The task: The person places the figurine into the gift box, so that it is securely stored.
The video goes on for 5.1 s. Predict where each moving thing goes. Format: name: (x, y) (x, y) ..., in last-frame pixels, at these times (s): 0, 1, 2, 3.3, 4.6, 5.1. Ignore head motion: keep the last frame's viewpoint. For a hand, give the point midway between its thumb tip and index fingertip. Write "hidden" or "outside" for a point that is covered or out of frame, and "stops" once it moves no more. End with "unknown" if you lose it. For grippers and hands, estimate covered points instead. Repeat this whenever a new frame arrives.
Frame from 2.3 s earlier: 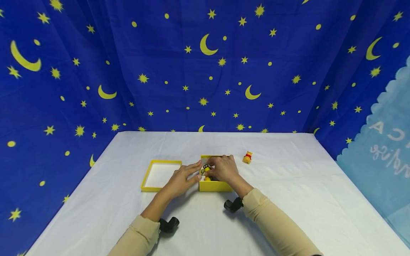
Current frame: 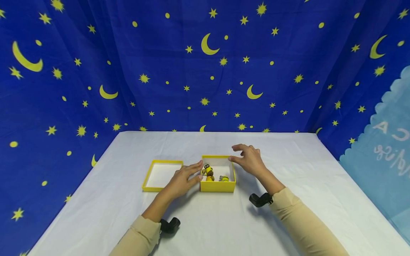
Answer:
Winnie the Pooh figurine: (249, 157) (249, 157) (250, 155) (250, 155) (255, 160) (257, 161)
right hand: (228, 153) (242, 152) (246, 154) (246, 155) (251, 159) (253, 160)

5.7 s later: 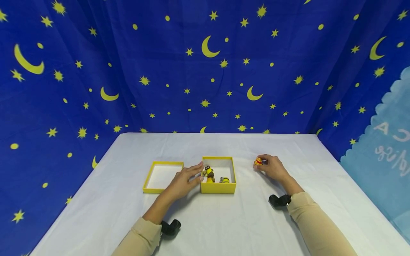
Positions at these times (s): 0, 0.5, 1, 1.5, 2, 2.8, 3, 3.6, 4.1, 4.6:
Winnie the Pooh figurine: (258, 162) (256, 161) (252, 159) (247, 159) (241, 159) (232, 162) (230, 162) (224, 164) (222, 167) (222, 170)
right hand: (255, 162) (253, 160) (249, 159) (244, 158) (237, 159) (227, 161) (226, 162) (219, 164) (218, 168) (218, 169)

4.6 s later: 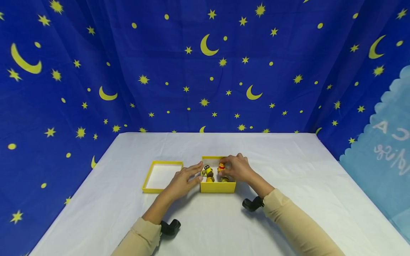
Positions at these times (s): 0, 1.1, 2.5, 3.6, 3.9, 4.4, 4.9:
left hand: (200, 172) (200, 171) (200, 172) (199, 169) (194, 169) (183, 171) (166, 172)
right hand: (217, 168) (216, 170) (219, 170) (220, 161) (219, 162) (214, 165) (199, 173)

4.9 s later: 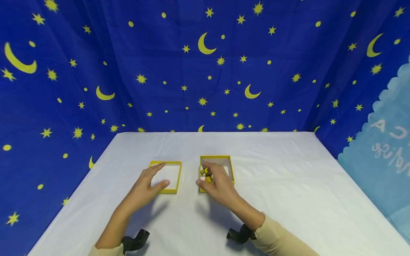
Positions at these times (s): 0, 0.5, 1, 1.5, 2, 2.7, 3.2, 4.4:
left hand: (165, 172) (152, 173) (144, 176) (143, 179) (142, 180) (145, 181) (145, 182) (142, 178)
right hand: (197, 173) (183, 180) (175, 187) (173, 187) (174, 182) (173, 181) (174, 182) (174, 178)

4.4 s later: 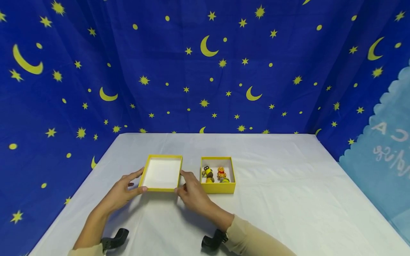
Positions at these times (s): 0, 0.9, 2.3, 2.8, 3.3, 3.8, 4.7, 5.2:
yellow gift box lid: (161, 174) (178, 163) (208, 155) (214, 152) (218, 152) (218, 157) (218, 165) (218, 167)
left hand: (144, 178) (160, 170) (190, 163) (197, 159) (198, 159) (198, 160) (198, 171) (199, 173)
right hand: (175, 179) (194, 171) (223, 163) (228, 161) (231, 157) (234, 161) (232, 168) (231, 172)

